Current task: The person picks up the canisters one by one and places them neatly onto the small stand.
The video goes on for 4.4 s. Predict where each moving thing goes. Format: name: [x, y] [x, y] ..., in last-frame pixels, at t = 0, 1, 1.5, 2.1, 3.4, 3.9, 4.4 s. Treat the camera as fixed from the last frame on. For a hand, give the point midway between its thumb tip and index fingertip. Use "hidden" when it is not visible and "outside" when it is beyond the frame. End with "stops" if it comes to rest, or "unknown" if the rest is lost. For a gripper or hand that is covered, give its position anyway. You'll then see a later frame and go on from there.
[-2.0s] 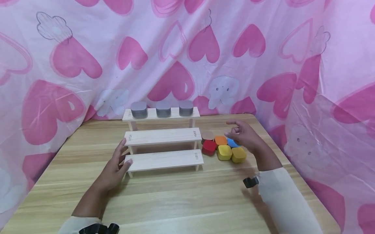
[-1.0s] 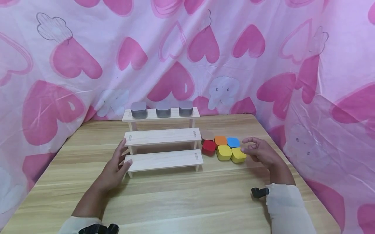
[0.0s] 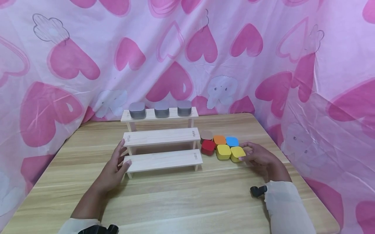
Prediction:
yellow square canister: [237, 154] [240, 156] [242, 153] [242, 144] [211, 134] [195, 130] [173, 128]
right hand: [240, 154] [243, 157] [246, 154] [244, 146] [214, 136] [197, 131] [175, 129]

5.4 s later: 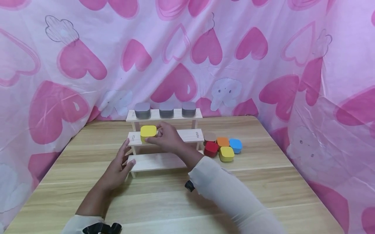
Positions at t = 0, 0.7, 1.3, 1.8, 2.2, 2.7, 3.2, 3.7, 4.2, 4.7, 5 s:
right hand: [148, 136] [142, 136] [142, 137] [141, 136] [142, 136] [149, 137] [161, 139] [178, 143] [196, 150] [215, 149] [223, 150]

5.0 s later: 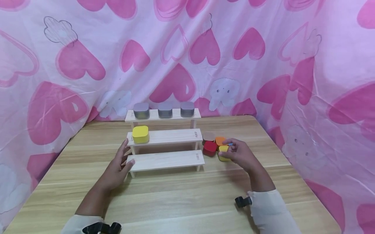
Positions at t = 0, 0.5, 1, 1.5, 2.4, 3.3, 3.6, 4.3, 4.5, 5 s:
yellow square canister: [224, 153] [224, 153] [225, 153] [225, 153] [225, 153] [225, 154] [226, 152] [225, 147] [225, 143] [216, 137]
right hand: [222, 149] [230, 153] [231, 156] [230, 156] [229, 154] [229, 157] [230, 154] [229, 149] [228, 145] [218, 139]

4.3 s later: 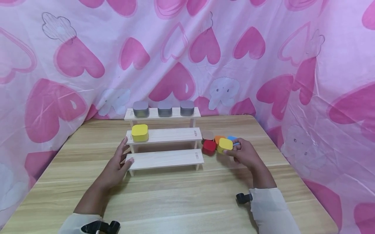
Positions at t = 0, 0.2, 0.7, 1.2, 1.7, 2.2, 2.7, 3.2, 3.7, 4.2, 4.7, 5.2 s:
yellow square canister: [225, 146] [225, 143] [215, 136] [198, 132] [183, 130] [172, 129] [165, 130] stops
right hand: [228, 148] [228, 145] [218, 138] [200, 134] [184, 132] [173, 131] [166, 131] [167, 131] [167, 132] [167, 132] [172, 133] [184, 135]

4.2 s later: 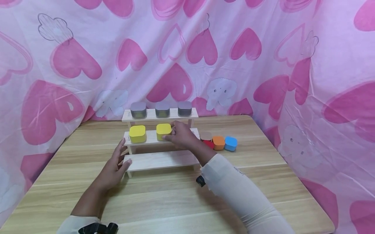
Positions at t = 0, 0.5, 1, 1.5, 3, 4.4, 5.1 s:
right hand: [165, 133] [170, 133] [182, 135] [198, 140] [210, 146] stops

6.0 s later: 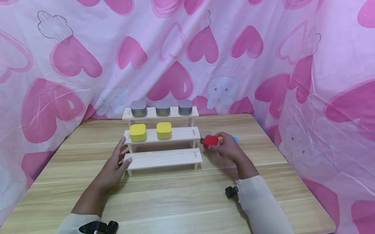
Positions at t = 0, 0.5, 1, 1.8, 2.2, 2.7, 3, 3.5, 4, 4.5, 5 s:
red square canister: [210, 142] [212, 138] [210, 134] [202, 130] [194, 129] [189, 130] stops
right hand: [212, 144] [214, 139] [212, 133] [204, 128] [195, 127] [190, 127] [189, 127] [189, 127] [192, 129] [205, 136] [217, 140]

